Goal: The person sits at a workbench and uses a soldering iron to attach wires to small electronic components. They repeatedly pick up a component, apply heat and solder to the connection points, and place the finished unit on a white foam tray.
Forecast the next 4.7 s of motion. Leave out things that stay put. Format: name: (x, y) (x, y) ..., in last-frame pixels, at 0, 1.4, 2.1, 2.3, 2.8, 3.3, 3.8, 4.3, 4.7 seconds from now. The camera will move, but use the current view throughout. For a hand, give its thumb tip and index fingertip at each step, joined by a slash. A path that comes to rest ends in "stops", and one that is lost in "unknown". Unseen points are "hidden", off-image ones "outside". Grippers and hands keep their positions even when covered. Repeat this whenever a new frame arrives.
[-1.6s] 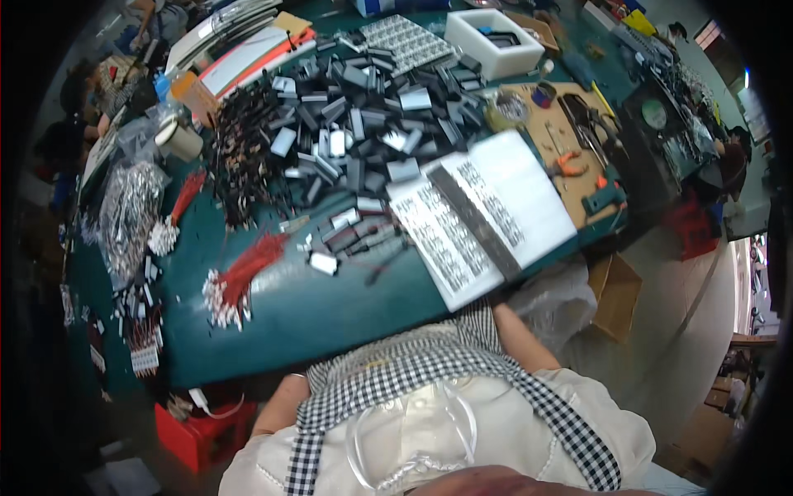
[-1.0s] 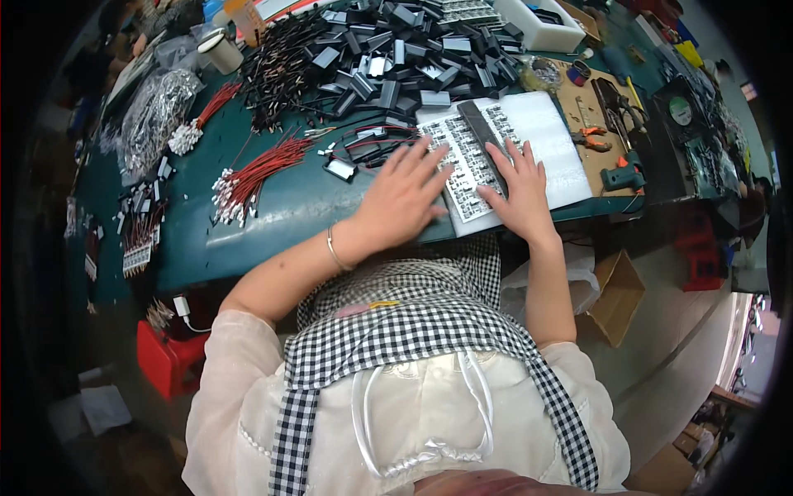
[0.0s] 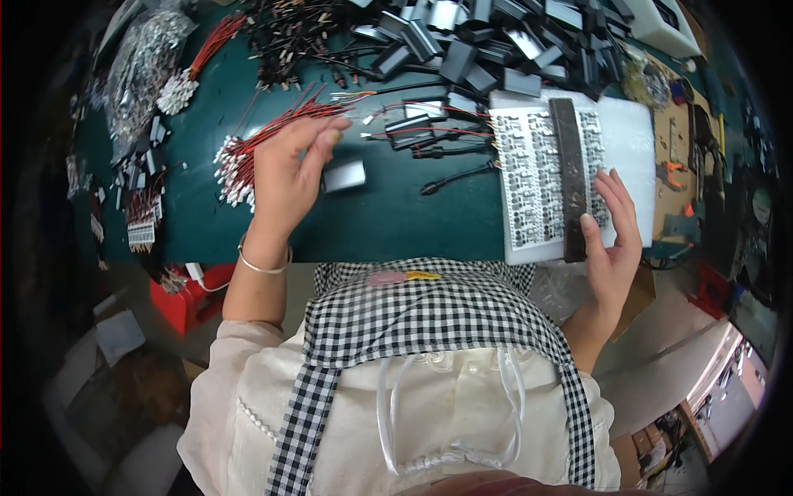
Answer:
small black and silver casing: (344, 176) hidden (241, 129) (279, 149) (402, 219) (413, 203) (409, 203) (403, 188) (413, 182)
red and black wire with white plug: (339, 126) (236, 118) hidden hidden hidden hidden hidden hidden (447, 193)
left hand: (337, 132)/(342, 124) (234, 88)/(232, 85) (229, 83)/(247, 82) (279, 142)/(296, 150) (470, 184)/(477, 185) (482, 141)/(482, 151) (473, 128)/(474, 142) (453, 96)/(458, 93) (399, 225)/(421, 223)
right hand: (586, 216)/(597, 183) (387, 68)/(365, 65) (391, 73)/(379, 68) (447, 59)/(437, 35) (665, 235)/(675, 226) (668, 226)/(668, 228) (679, 209)/(686, 233) (531, 308)/(528, 302) (484, 285)/(481, 274)

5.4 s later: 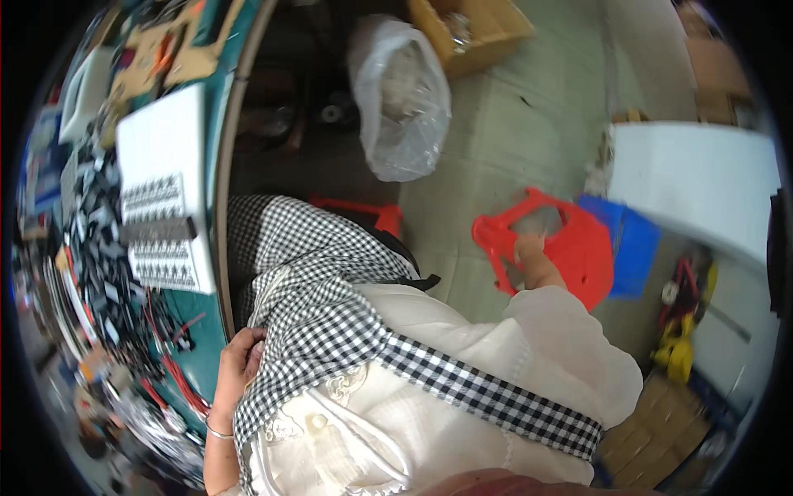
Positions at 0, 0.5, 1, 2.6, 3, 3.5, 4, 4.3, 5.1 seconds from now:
red plastic stool: (555, 248) (482, 192) (438, 184) hidden (405, 199) stops
left hand: (262, 346)/(265, 336) (282, 357)/(281, 356) (292, 355)/(288, 354) (282, 322)/(292, 318) (291, 315)/(300, 317) (253, 383)/(261, 367) (290, 378)/(299, 374) (290, 372)/(298, 368) (287, 343)/(290, 339)
right hand: (515, 254)/(522, 239) (425, 207)/(426, 199) (362, 199)/(361, 193) (305, 312)/(298, 297) (308, 309)/(302, 298) (342, 183)/(343, 193) (483, 293)/(488, 288) (484, 291)/(488, 283) (540, 222)/(539, 214)

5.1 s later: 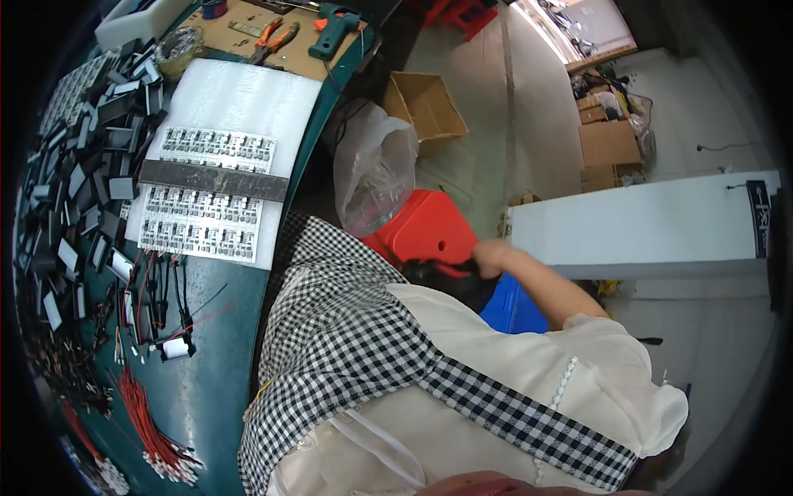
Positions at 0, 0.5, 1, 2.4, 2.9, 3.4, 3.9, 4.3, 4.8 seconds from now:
green soldering gun: (335, 27) (335, 27) (335, 27) (335, 27) (368, 21) (347, 38) (309, 64) (293, 157) (294, 165)
black waist bag: (449, 281) (452, 232) (440, 237) stops
small black and silver casing: (175, 348) (175, 348) (175, 348) hidden (152, 372) hidden hidden hidden (159, 367)
red and black wire with white plug: (202, 319) (202, 319) (202, 319) (210, 337) (129, 364) (138, 333) (151, 301) (162, 277) (168, 279)
left hand: (255, 376)/(255, 374) (251, 386)/(248, 384) (260, 398)/(256, 395) (162, 326)/(160, 325) (90, 355)/(93, 339) (171, 312)/(162, 307) (157, 313)/(153, 305) (157, 282)/(153, 282) (161, 280)/(158, 279)
right hand: (484, 270)/(480, 266) (479, 249)/(477, 242) (473, 229)/(481, 228) (326, 33)/(327, 24) (355, 7)/(365, 15) (359, 62)/(328, 53) (325, 154)/(301, 84) (320, 235)/(296, 180) (306, 243)/(294, 190)

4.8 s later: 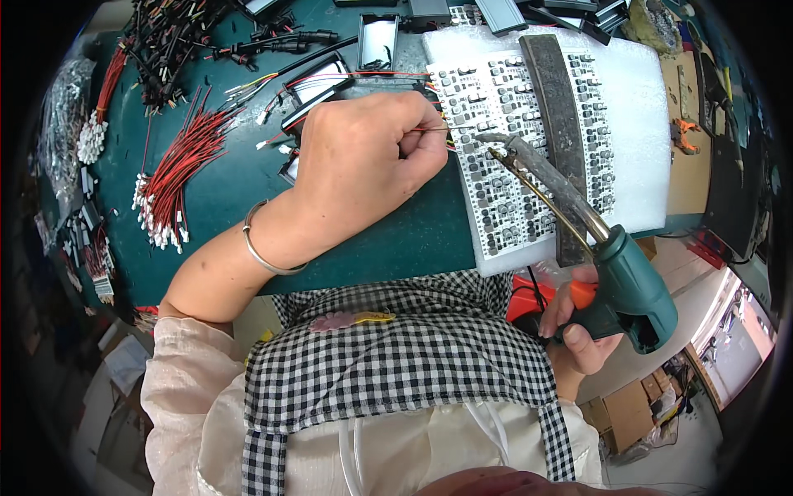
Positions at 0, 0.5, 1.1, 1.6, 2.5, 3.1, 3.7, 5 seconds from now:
green soldering gun: (628, 283) (616, 275) (612, 269) (608, 270) (669, 307) (626, 288) (618, 283) (604, 283)
right hand: (572, 324)/(588, 260) (556, 320)/(570, 262) (550, 313)/(563, 264) (543, 317)/(559, 275) (604, 342)/(629, 266) (564, 335)/(584, 271) (553, 331)/(571, 271) (539, 315)/(566, 291)

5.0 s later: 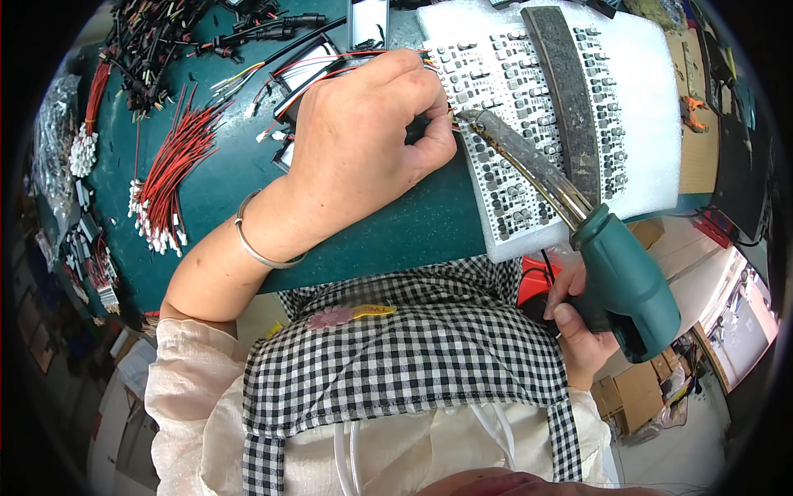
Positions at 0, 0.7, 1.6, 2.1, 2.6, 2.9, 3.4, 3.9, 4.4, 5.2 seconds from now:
green soldering gun: (619, 268) (630, 262) (681, 252) (688, 253) (718, 305) (716, 263) (720, 264) (747, 228) (696, 178) (662, 165)
small black and silver casing: (286, 154) (287, 154) (296, 150) (310, 161) (326, 174) stops
short black connector cable: hidden hidden hidden hidden hidden hidden hidden (534, 160) (512, 228) (507, 229)
left hand: (426, 111)/(425, 110) (431, 113)/(427, 113) (437, 114)/(432, 107) (305, 130)/(303, 105) (211, 38)/(208, 14) (273, 37)/outside (294, 6)/outside (519, 194)/(552, 148) (493, 256)/(522, 218) (499, 246)/(504, 212)
right hand: (553, 302)/(579, 276) (577, 312)/(594, 251) (639, 311)/(638, 218) (643, 307)/(645, 217) (656, 326)/(704, 262) (643, 304)/(683, 219) (653, 292)/(687, 219) (657, 230)/(703, 150) (555, 233)/(626, 138) (542, 230)/(587, 143)

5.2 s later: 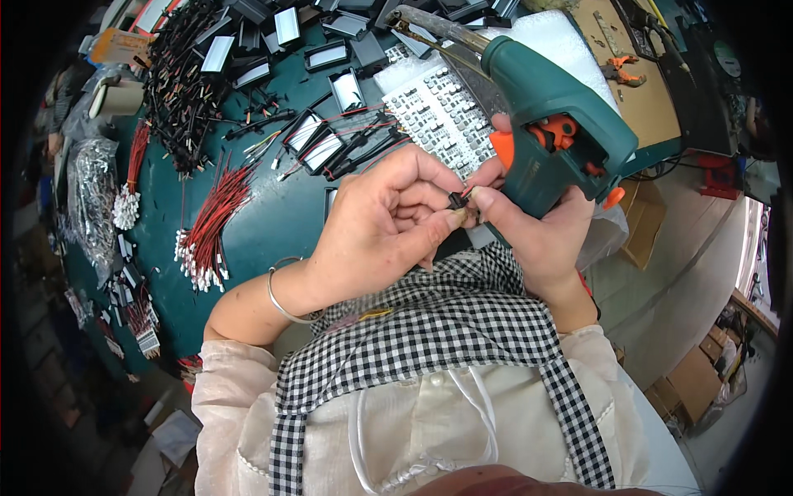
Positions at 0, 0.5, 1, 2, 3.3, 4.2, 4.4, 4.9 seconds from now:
green soldering gun: (555, 112) (554, 111) (544, 115) (552, 137) (623, 183) (605, 219) (596, 216) (593, 215)
short black connector cable: (457, 201) (457, 202) (458, 191) (456, 192) (392, 164) (407, 163) stops
left hand: (455, 213)/(452, 190) (453, 213)/(451, 188) (432, 207)/(446, 198) (456, 202)/(449, 176) (406, 164)/(399, 159) (410, 161)/(406, 160) stops
right hand: (482, 194)/(497, 125) (478, 197)/(496, 128) (473, 199)/(491, 134) (478, 194)/(494, 139) (588, 230)/(590, 178) (567, 275)/(578, 222) (560, 268)/(570, 223) (554, 268)/(569, 224)

